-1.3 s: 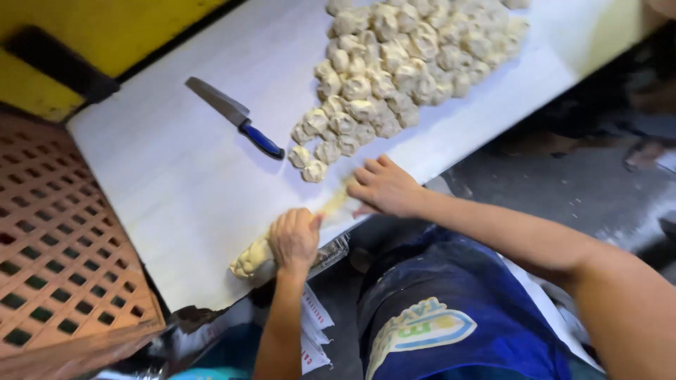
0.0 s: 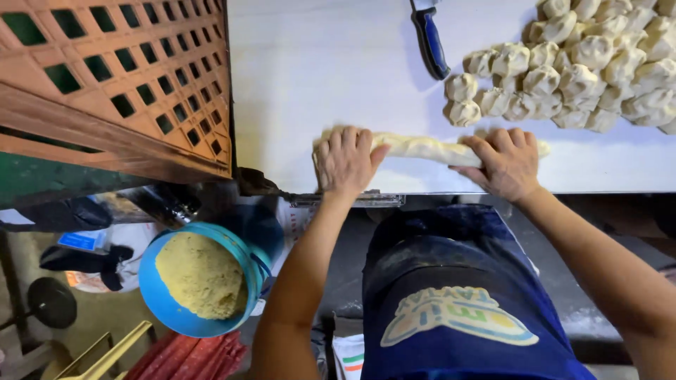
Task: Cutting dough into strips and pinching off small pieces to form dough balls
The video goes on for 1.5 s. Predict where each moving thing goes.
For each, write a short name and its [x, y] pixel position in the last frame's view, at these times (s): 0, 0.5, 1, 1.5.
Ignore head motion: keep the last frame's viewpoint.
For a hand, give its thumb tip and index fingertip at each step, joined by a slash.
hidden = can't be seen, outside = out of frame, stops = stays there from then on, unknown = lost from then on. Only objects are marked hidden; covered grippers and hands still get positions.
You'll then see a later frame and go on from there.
long dough strip: [428, 149] [415, 171] [412, 164] [399, 160]
left hand: [390, 149]/[365, 142] [361, 155]/[339, 148] [480, 179]/[482, 151] [478, 176]/[483, 155]
right hand: [456, 169]/[466, 140] [453, 194]/[470, 162] [500, 171]/[504, 141] [516, 151]/[502, 137]

